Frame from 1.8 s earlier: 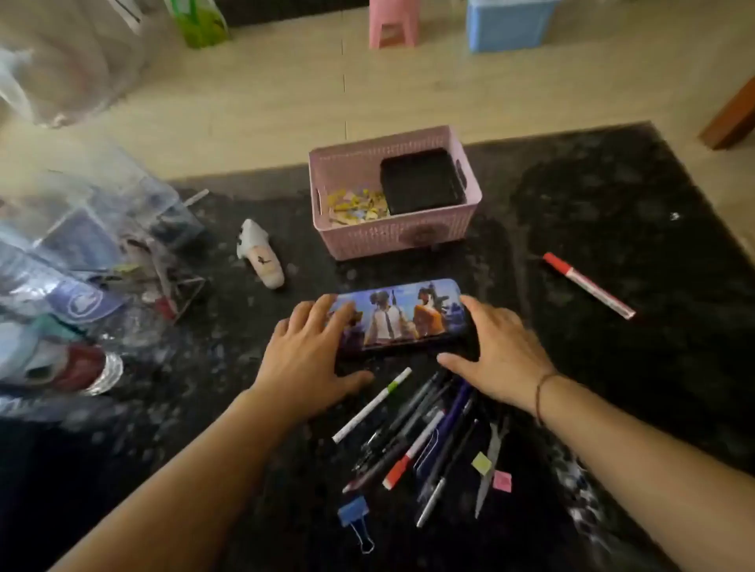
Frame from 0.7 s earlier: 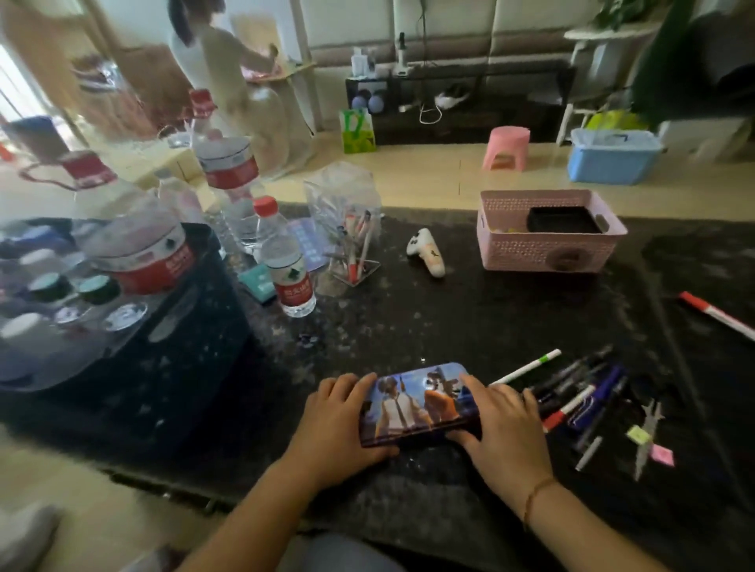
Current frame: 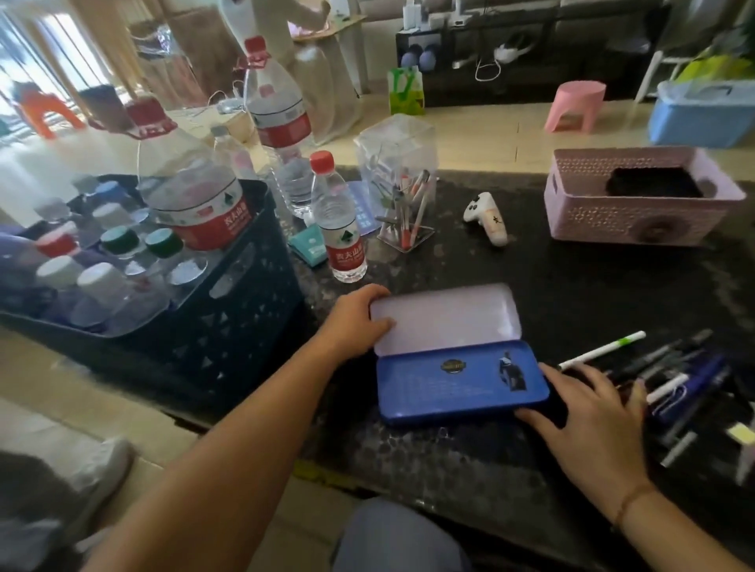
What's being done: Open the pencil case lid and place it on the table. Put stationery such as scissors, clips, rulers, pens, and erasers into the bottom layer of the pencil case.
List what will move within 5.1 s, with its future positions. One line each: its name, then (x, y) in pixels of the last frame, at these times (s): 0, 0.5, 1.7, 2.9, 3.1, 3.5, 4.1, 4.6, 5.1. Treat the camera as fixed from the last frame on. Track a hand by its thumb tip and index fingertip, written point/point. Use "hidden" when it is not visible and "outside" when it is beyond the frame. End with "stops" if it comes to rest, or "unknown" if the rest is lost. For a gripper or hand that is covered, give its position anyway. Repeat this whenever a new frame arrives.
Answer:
tin pencil case with printed lid: (455, 354) (443, 353) (449, 361) (451, 363) (454, 368) stops
blue inner tray: (460, 380) (445, 385) (547, 264) (578, 277) stops
black-handled scissors: outside outside outside outside outside (524, 347) (432, 403) (437, 405) (439, 403)
blue binder clip: (582, 433) (582, 433) (582, 433) (582, 433) (582, 433) (583, 432) (583, 429) (584, 427) (513, 360)
left hand: (392, 320)/(390, 294) (422, 424)/(411, 337) (417, 430)/(394, 332) (422, 430)/(413, 338) (422, 443)/(414, 344) (427, 438)/(416, 337) (428, 439)/(424, 385) (428, 437)/(429, 392) (417, 404)/(431, 387)
right hand: (517, 411)/(536, 369) (445, 422)/(434, 349) (548, 298)/(560, 222) outside outside (523, 346)/(554, 305) (491, 378)/(498, 365) (572, 437)/(575, 415) (514, 345)/(521, 345)

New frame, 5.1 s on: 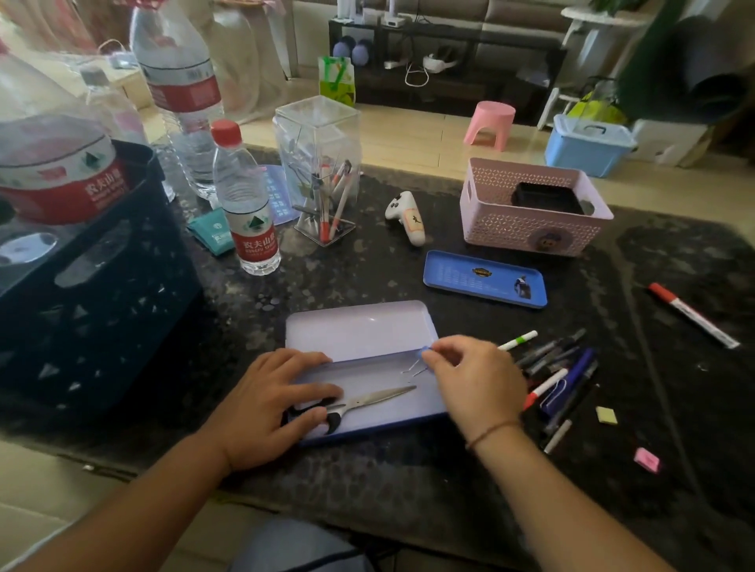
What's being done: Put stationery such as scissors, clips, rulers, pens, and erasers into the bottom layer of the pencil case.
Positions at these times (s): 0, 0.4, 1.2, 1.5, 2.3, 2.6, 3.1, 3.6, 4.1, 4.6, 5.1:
blue binder clip: (422, 359) (431, 365) stops
dark blue fountain pen: (569, 380) (569, 380) (553, 401) (552, 398) (367, 362) (353, 371) stops
slim white marker with orange-red cap: (545, 388) (545, 388) (545, 388) (545, 388) (545, 388) (545, 388) (545, 388) (528, 390) (362, 385) (364, 382) (386, 379)
left hand: (324, 408)/(341, 389) (316, 406)/(342, 389) (330, 429)/(327, 340) (328, 424)/(325, 337) (328, 424)/(327, 350) (331, 422)/(336, 371) (329, 420)/(335, 373) (332, 433)/(341, 374) (332, 434)/(342, 372) (331, 433)/(344, 382) (332, 432)/(345, 382)
right hand: (424, 344)/(431, 344) (433, 348)/(441, 348) (567, 398)/(552, 390) (558, 394)/(546, 390) (397, 351)/(402, 341) (377, 367)/(388, 362) (508, 377)/(500, 371) (538, 402)/(524, 386) (374, 393)/(371, 391) (383, 388)/(369, 386) (433, 380)/(430, 375)

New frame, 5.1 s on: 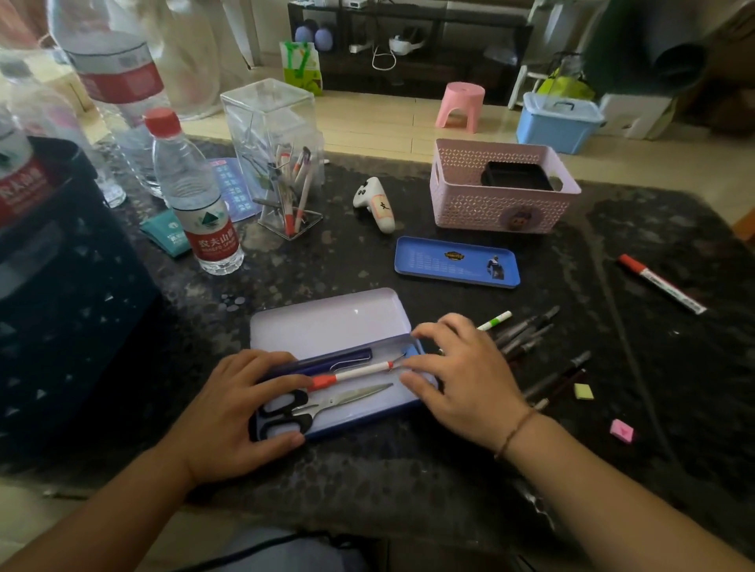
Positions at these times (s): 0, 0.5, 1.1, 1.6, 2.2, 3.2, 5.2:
blue binder clip: (410, 353) (411, 356) (411, 359) (407, 356) (428, 371) stops
thin dark pen with silver cap: (549, 400) (549, 400) (549, 400) (549, 400) (549, 400) (389, 374) hidden
left hand: (304, 433)/(316, 379) (304, 432)/(314, 379) (303, 432)/(315, 380) (302, 433)/(314, 381) (304, 434)/(313, 371) (303, 439)/(309, 361) (303, 444)/(310, 355)
right hand: (405, 369)/(404, 365) (375, 354)/(386, 347) (391, 367)/(387, 362) (379, 355)/(389, 356) (429, 352)/(428, 347) (396, 379)/(396, 369) (601, 341)/(586, 325)

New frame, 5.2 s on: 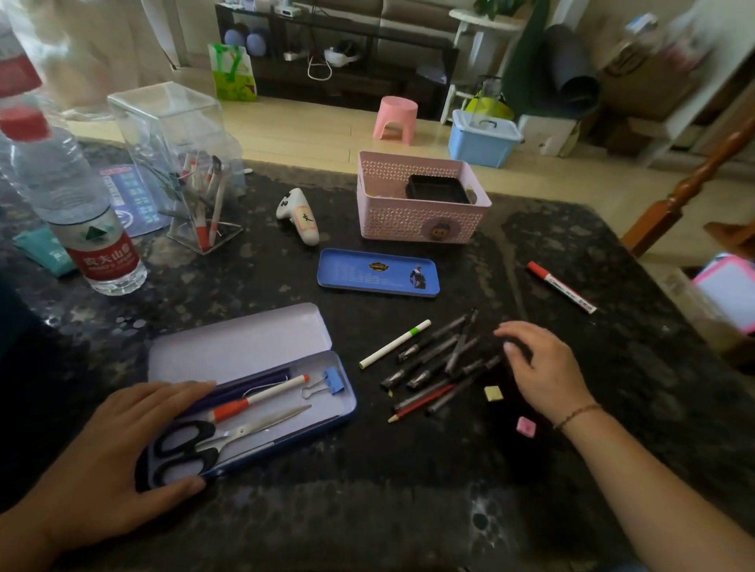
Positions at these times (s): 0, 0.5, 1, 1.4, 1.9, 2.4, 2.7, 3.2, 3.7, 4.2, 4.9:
tin pencil case with printed lid: (248, 389) (261, 391) (274, 393) (272, 397) (266, 397) (267, 396) (267, 396) (260, 395) (259, 396) (263, 397) (257, 395)
thick red whiteboard marker: (562, 288) (562, 288) (473, 339) (344, 415) (289, 444) (297, 436) (267, 448) stops
pink eraser: (526, 427) (526, 427) (526, 427) (526, 427) (526, 427) (526, 427) (502, 398) (266, 431) stops
yellow eraser: (493, 393) (493, 393) (493, 393) (493, 393) (493, 393) (493, 393) (493, 393) (493, 393) (493, 393) (492, 390) (283, 421)
right hand: (507, 344)/(494, 330) (520, 370)/(514, 352) (530, 279)/(533, 267) (387, 400)/(378, 387) (359, 420)/(340, 419) (508, 439)/(518, 399) (500, 413)/(496, 401) (270, 421)/(271, 422) (288, 393)/(285, 396) (496, 407)/(497, 382) (280, 424)/(289, 429)

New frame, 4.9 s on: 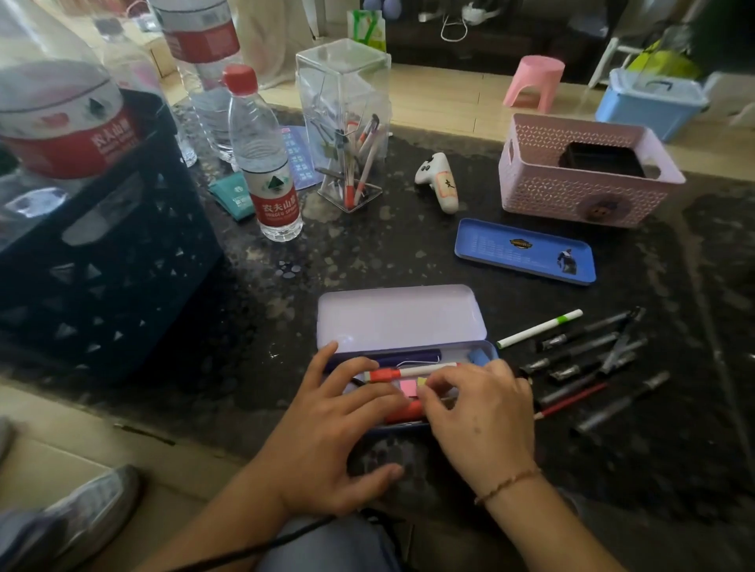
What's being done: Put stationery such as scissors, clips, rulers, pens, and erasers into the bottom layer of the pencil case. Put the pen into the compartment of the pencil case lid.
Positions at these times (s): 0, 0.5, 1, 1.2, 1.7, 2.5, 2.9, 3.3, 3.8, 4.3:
tin pencil case with printed lid: (405, 354) (405, 351) (415, 351) (425, 349) (443, 341) (432, 340) (431, 341) (432, 341) (530, 352) (620, 361)
blue inner tray: (524, 251) (524, 251) (521, 247) (518, 245) (435, 381) (439, 386) (442, 387) (441, 391) (536, 400) (608, 401)
bunch of pens with red pencil: (584, 351) (584, 351) (584, 351) (584, 351) (584, 351) (584, 351) (584, 351) (587, 359) outside outside
left hand: (401, 461)/(409, 398) (404, 453)/(412, 391) (406, 437)/(392, 336) (408, 432)/(401, 333) (411, 367)/(362, 295) (458, 428)/(413, 349) (467, 433)/(422, 356) (462, 443)/(420, 357) (576, 456)/(522, 367) (627, 443)/(554, 333)
right hand: (420, 387)/(428, 393) (421, 388)/(424, 390) (526, 275)/(540, 220) (528, 277)/(531, 223) (457, 422)/(468, 323) (445, 428)/(444, 335) (629, 444)/(584, 341) (592, 380)/(558, 337) outside outside

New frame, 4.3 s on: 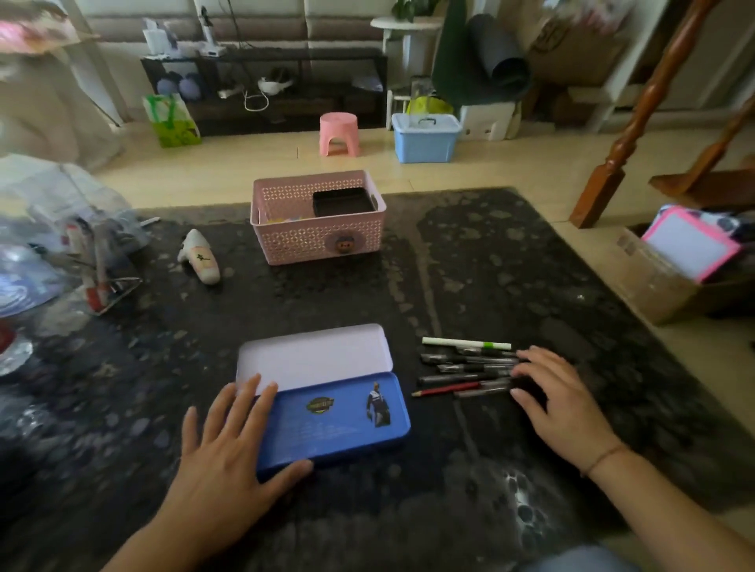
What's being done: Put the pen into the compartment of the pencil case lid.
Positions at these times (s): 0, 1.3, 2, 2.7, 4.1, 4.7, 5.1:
tin pencil case with printed lid: (319, 382) (317, 383) (315, 379) (309, 380) (310, 382) (315, 384) (298, 376)
blue inner tray: (324, 420) (309, 417) stops
clear gel pen with black grip: (454, 379) (309, 396) (279, 385) stops
black gel pen: hidden (422, 390) (395, 380) (364, 369) (307, 396) (309, 397) (309, 389)
translucent gel pen with black cap: (486, 390) (486, 390) (486, 390) (486, 390) (486, 390) (494, 392) (348, 315)
left hand: (310, 460)/(276, 375) (278, 406)/(292, 391) (315, 467)/(303, 381) (314, 453)/(294, 357) (270, 410)/(261, 398) (270, 412)/(261, 400) (274, 373)/(279, 350)
right hand: (514, 395)/(510, 378) (384, 401)/(392, 385) (384, 400)/(396, 401) (358, 347)/(359, 342) (348, 393)/(344, 389) (505, 398)/(504, 386) (351, 356)/(362, 339)

